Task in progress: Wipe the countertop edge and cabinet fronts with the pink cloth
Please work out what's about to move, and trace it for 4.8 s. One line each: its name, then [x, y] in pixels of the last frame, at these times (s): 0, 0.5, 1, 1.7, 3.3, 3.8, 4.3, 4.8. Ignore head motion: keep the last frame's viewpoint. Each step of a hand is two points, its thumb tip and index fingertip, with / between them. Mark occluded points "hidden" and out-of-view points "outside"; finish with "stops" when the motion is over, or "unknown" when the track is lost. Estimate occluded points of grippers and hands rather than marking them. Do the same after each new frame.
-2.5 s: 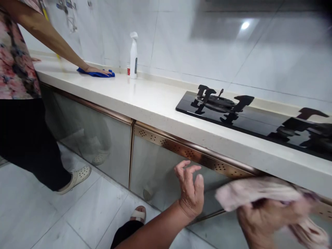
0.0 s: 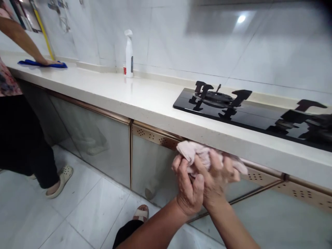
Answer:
pink cloth: [203, 156] hidden hidden [199, 162] hidden [218, 210] [235, 209] [266, 206]
left hand: [197, 177]/[188, 158] [205, 175]/[205, 157] [205, 176]/[201, 155] [187, 168]/[176, 154] [217, 184]/[222, 168] [217, 184]/[220, 168] [218, 183]/[223, 168] [228, 183]/[234, 167]

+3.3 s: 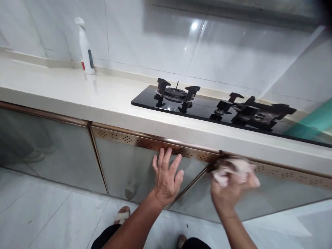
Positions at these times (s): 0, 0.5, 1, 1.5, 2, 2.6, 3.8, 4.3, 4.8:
pink cloth: hidden [187, 192] [195, 187] [210, 180] [235, 135] [209, 126] [286, 151] [204, 139] [215, 139]
left hand: [178, 171]/[180, 156] [178, 171]/[179, 157] [179, 170]/[181, 156] [184, 168]/[187, 154] [201, 156]/[204, 144] [194, 127]/[188, 117] [204, 130]/[194, 122] [204, 134]/[197, 112] [209, 141]/[207, 118]

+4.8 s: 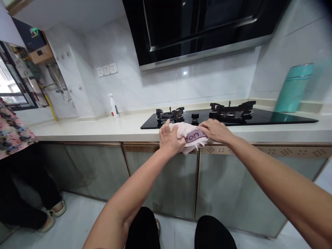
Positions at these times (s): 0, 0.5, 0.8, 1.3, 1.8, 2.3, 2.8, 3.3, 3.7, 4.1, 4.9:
pink cloth: [190, 136] [185, 133] [163, 134] [130, 135] [191, 134] [148, 134] [154, 134] [191, 133] [152, 134] [189, 133] [187, 137]
left hand: [184, 137]/[179, 126] [195, 139]/[198, 129] [171, 140]/[172, 130] [137, 141]/[134, 129] [206, 144]/[204, 129] [151, 142]/[150, 129] [159, 139]/[156, 128] [193, 143]/[198, 128] [155, 140]/[154, 128] [202, 141]/[200, 126] [176, 138]/[170, 125]
right hand: [198, 125]/[199, 129] [204, 126]/[204, 129] [205, 130]/[204, 130] [204, 129]/[202, 130] [207, 128]/[206, 125] [207, 128]/[205, 126] [206, 127]/[205, 128] [206, 129]/[204, 126] [206, 128]/[203, 129] [206, 127]/[205, 126] [182, 140]/[185, 124]

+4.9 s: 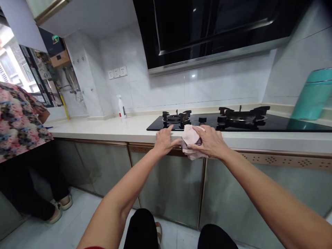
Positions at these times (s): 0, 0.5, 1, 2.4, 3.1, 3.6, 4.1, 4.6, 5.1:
pink cloth: [193, 141] [198, 141] [284, 139] [215, 133] [245, 138] [181, 135] [222, 136] [190, 136] [192, 139]
left hand: [182, 141]/[176, 129] [173, 138]/[170, 135] [178, 138]/[171, 134] [176, 137]/[169, 132] [178, 139]/[172, 134] [176, 140]/[172, 133] [179, 140]/[173, 133] [179, 141]/[171, 131] [185, 135]/[175, 123]
right hand: [188, 144]/[192, 128] [195, 143]/[196, 134] [269, 134]/[271, 131] [204, 135]/[207, 130] [230, 127]/[238, 124] [173, 131]/[173, 126] [210, 125]/[215, 122] [169, 126]/[171, 123] unknown

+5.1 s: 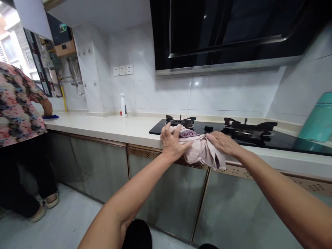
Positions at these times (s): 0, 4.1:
pink cloth: [198, 147] [155, 145]
left hand: [191, 143]/[182, 129] [152, 145]/[152, 133]

